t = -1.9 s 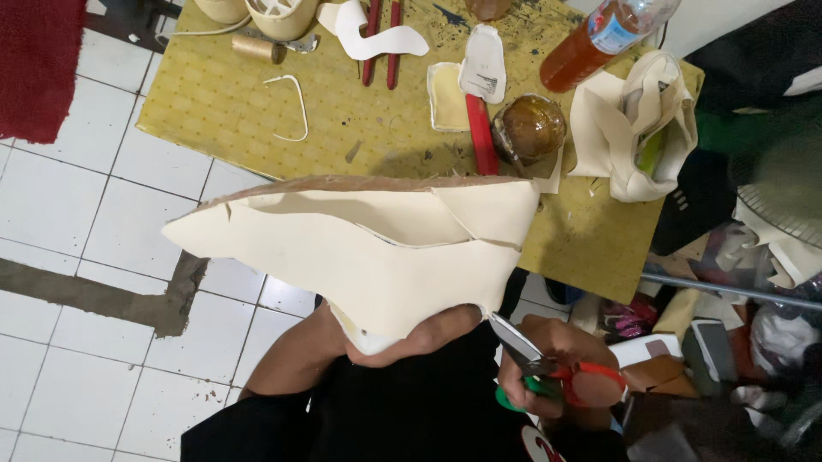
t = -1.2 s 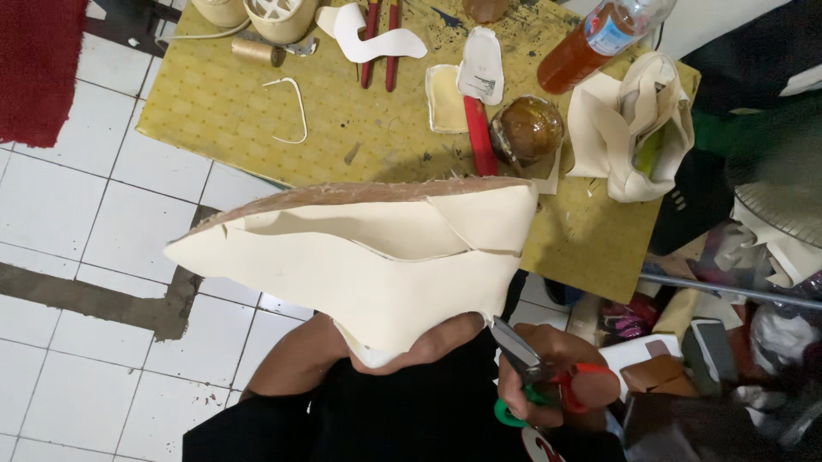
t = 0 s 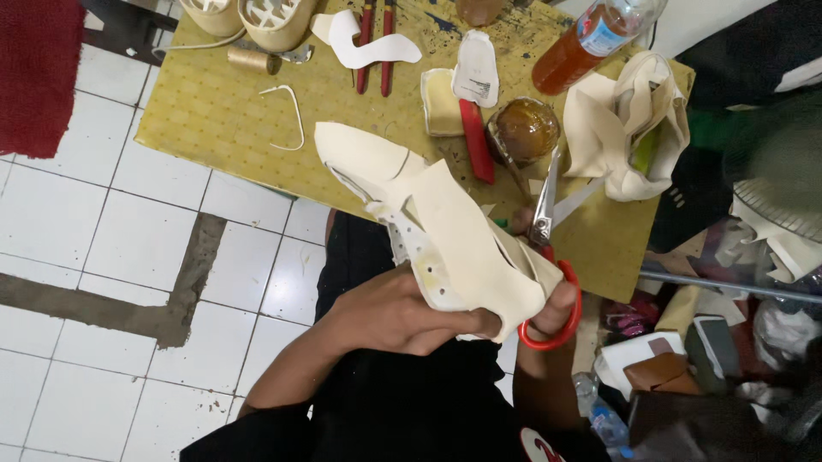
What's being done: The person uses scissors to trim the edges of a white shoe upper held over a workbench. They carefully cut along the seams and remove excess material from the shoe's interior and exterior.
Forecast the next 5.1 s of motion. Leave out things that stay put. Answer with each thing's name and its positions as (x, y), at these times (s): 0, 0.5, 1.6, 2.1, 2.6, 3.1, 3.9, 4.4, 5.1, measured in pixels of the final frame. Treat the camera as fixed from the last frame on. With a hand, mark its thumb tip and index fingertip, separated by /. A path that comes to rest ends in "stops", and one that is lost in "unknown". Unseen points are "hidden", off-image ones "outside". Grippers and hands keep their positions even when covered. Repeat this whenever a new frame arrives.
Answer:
cream-white shoe: (443, 231) (494, 180) (469, 204) (460, 248) (468, 268) (467, 298) (464, 305) stops
scissors with red and green handles: (543, 250) (561, 263) (545, 252) (532, 260) (593, 310) (605, 352) (594, 357) (593, 358) (600, 363)
left hand: (485, 324)/(492, 340) (489, 299)/(474, 289) (470, 265)/(467, 249) (483, 275)/(494, 271) (455, 298)/(478, 296) (469, 324)/(480, 327) (473, 338)/(484, 339) stops
right hand: (572, 299)/(559, 237) (539, 292)/(568, 240) (573, 272)/(526, 220) (549, 272)/(494, 255) (561, 361)/(564, 277) (609, 380)/(602, 319) (595, 367)/(592, 319) (595, 376)/(589, 323) (605, 387)/(598, 325)

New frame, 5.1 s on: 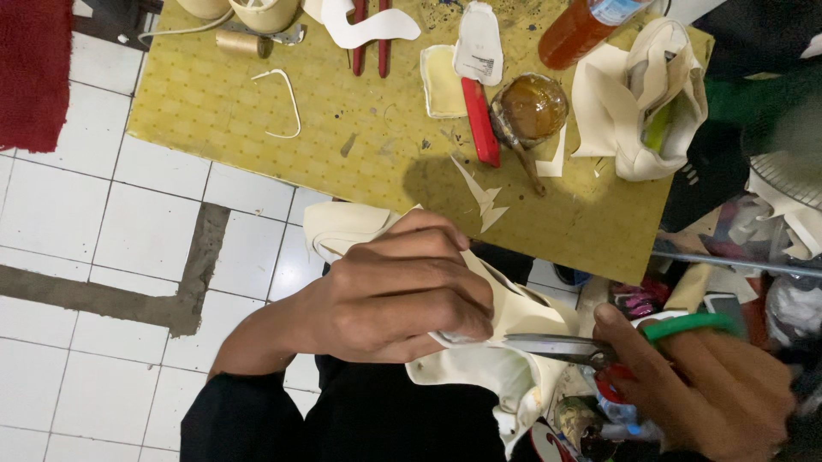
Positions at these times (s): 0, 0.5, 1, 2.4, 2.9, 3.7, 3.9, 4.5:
cream-white shoe: (462, 305) (463, 305) (465, 303) (466, 259) (461, 255) (436, 212) (430, 209) (423, 200)
scissors with red and green handles: (606, 353) (606, 350) (605, 353) (625, 327) (620, 270) (561, 244) (558, 240) (554, 237)
left hand: (467, 339)/(482, 336) (474, 344)/(490, 339) (474, 344)/(493, 341) (483, 317)/(452, 335) (482, 326)/(457, 341) (480, 264)/(481, 291) (492, 271)/(496, 283) (499, 273)/(501, 264)
right hand: (612, 376)/(604, 314) (603, 380)/(606, 314) (609, 389)/(607, 315) (584, 345)/(604, 283) (603, 339)/(587, 271) (545, 271)/(542, 225) (534, 266)/(523, 201) (533, 262)/(516, 208)

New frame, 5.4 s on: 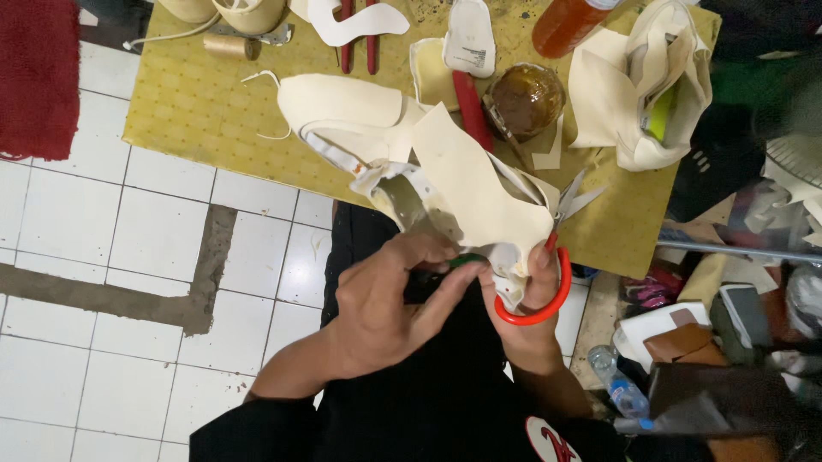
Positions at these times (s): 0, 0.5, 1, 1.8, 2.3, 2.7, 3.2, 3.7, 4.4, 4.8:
cream-white shoe: (430, 180) (450, 146) (443, 199) (427, 194) (435, 201) (447, 212) (436, 206) (438, 204) (481, 185) (541, 154)
scissors with red and green handles: (552, 237) (535, 248) (519, 293) (533, 371) (533, 377) (577, 267) (575, 226) (571, 211) (581, 202) (581, 202)
left hand: (476, 278)/(443, 260) (492, 267)/(459, 257) (417, 221)/(427, 248) (420, 260)/(438, 272) (424, 266)/(444, 260) (404, 208)/(415, 226) (379, 188)/(406, 160) (386, 188)/(411, 160) (490, 248)/(507, 246) (500, 276)/(502, 269)
right hand: (540, 254)/(520, 205) (512, 265)/(495, 215) (484, 324)/(494, 252) (510, 349)/(512, 366) (504, 351)/(512, 379) (587, 294)/(579, 282) (558, 241)/(586, 225) (562, 229)/(592, 204) (547, 273)/(522, 218) (538, 274)/(540, 216)

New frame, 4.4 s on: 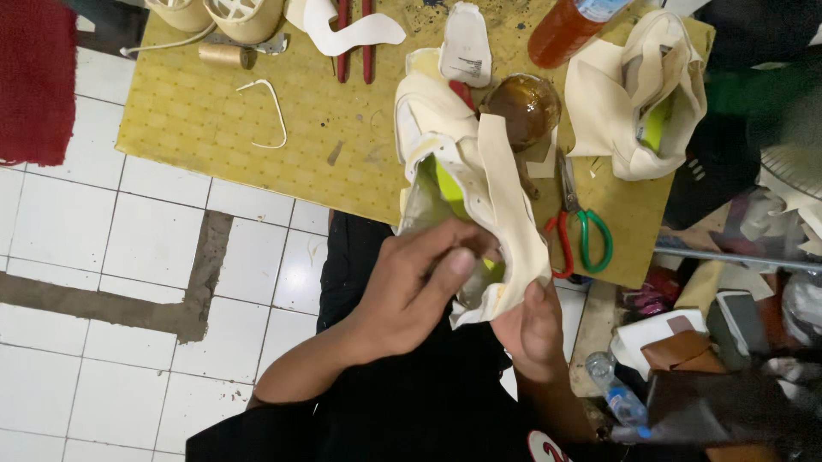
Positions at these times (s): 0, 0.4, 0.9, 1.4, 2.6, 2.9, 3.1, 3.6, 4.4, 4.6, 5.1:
cream-white shoe: (473, 199) (532, 169) (535, 177) (483, 182) (477, 189) (449, 207) (445, 207) (451, 210) (441, 209) (437, 213) (435, 213)
left hand: (481, 265)/(498, 262) (491, 291)/(493, 285) (482, 290)/(481, 282) (441, 256)/(435, 250) (444, 270)/(452, 271) (450, 277)/(460, 282) (446, 284)/(459, 289) (444, 283)/(450, 262) (442, 276)/(445, 286) (439, 282)/(452, 291) (447, 265)/(448, 257)
right hand: (540, 287)/(515, 230) (531, 288)/(533, 229) (498, 294)/(559, 238) (441, 260)/(446, 236) (454, 261)/(454, 252) (466, 263)/(455, 259) (461, 270)/(457, 262) (475, 274)/(473, 268) (458, 281)/(459, 257) (459, 278)/(460, 262) (467, 270)/(475, 255)

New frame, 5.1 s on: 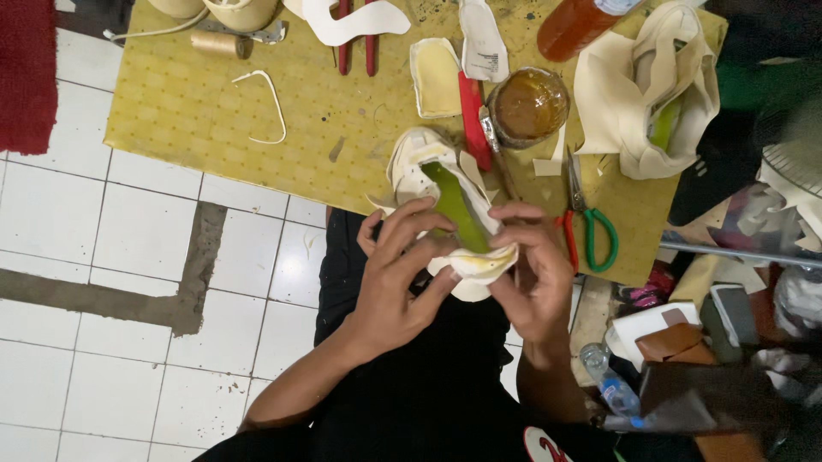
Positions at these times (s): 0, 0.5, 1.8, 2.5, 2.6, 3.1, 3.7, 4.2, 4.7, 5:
cream-white shoe: (447, 212) (452, 211) (489, 216) (486, 213) (487, 210) (522, 228) (537, 232) (543, 238) (555, 251) (544, 257)
scissors with red and green handles: (579, 213) (579, 213) (579, 213) (576, 218) (581, 217) (619, 337) (557, 369) (560, 370) (578, 380) (588, 384)
left hand: (460, 267)/(461, 258) (486, 258)/(472, 257) (504, 244)/(475, 260) (464, 205)/(449, 216) (462, 210)/(448, 220) (497, 245)/(469, 257) (513, 261)/(474, 275) (516, 268)/(506, 252) (527, 275)/(515, 261) (536, 283)/(513, 282)
right hand: (479, 272)/(488, 256) (501, 246)/(495, 245) (551, 217)/(618, 172) (568, 256)/(597, 215) (570, 258)/(608, 213) (620, 389)/(589, 342) (559, 363)/(524, 368) (548, 362)/(530, 372) (660, 441)/(547, 397) (667, 437)/(559, 397)

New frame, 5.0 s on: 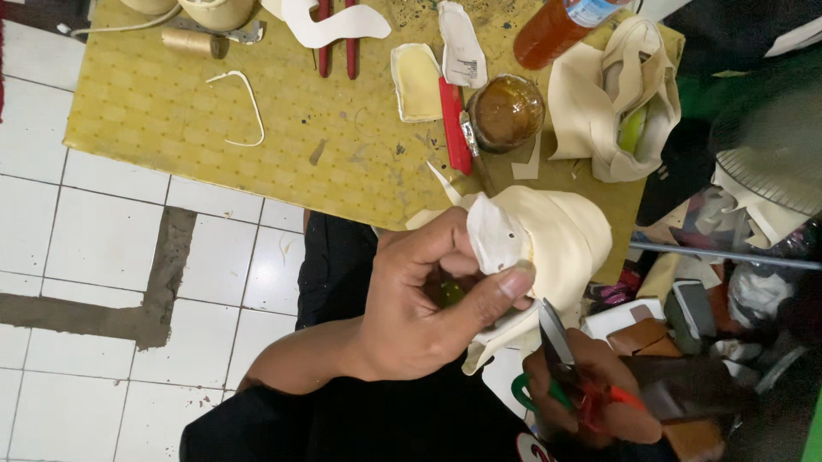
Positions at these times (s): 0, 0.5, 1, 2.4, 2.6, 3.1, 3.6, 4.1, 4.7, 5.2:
cream-white shoe: (533, 259) (536, 264) (532, 267) (536, 282) (538, 283) (539, 285) (547, 291) (539, 245) (533, 237) (534, 250)
scissors with red and green handles: (569, 381) (572, 387) (570, 388) (569, 392) (569, 393) (570, 393) (572, 396) (551, 385) (558, 382) (573, 384)
left hand: (526, 284)/(503, 284) (530, 285)/(501, 285) (532, 288)/(500, 290) (540, 298)/(489, 306) (540, 297)/(484, 308) (543, 302)/(490, 311) (547, 315)/(498, 322) (516, 288)/(510, 267) (520, 291)/(512, 258) (527, 296)/(516, 266)
right hand: (644, 428)/(542, 395) (636, 428)/(549, 412) (660, 442)/(541, 407) (655, 450)/(542, 411) (649, 447)/(538, 405) (649, 444)/(544, 410) (651, 453)/(546, 414) (632, 451)/(518, 400) (621, 458)/(519, 389) (638, 454)/(537, 394)

